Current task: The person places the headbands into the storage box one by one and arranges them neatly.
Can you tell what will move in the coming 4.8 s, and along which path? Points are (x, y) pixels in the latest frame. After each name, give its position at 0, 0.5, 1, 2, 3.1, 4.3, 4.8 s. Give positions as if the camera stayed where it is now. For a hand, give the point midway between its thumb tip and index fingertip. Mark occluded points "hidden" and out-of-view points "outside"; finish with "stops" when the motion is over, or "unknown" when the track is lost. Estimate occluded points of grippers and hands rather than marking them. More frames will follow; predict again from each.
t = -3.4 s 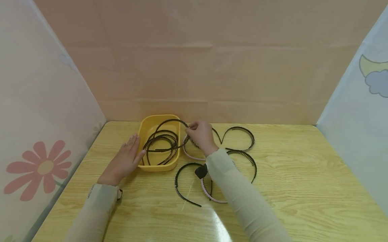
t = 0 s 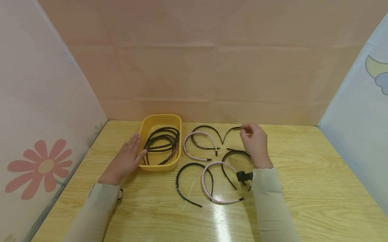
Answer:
black toothed headband: (239, 138) (239, 138) (239, 138) (242, 139) (244, 132) (222, 127) (209, 127)

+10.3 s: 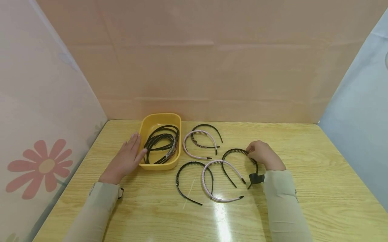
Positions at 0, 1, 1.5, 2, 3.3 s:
black toothed headband: (239, 166) (237, 154) (235, 139) (229, 134) (198, 125)
right hand: (253, 155) (253, 140) (256, 131) (250, 130) (219, 122)

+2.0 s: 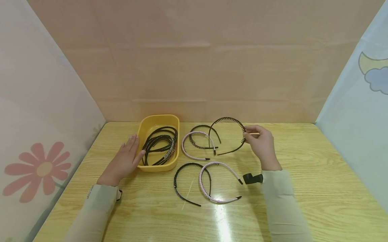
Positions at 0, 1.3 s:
black toothed headband: (227, 135) (196, 126)
right hand: (248, 131) (217, 123)

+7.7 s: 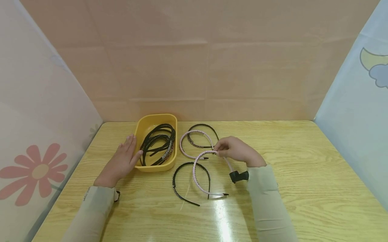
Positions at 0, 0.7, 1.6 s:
pink toothed headband: (213, 173) (200, 155) (189, 139)
right hand: (219, 155) (217, 146) (210, 135)

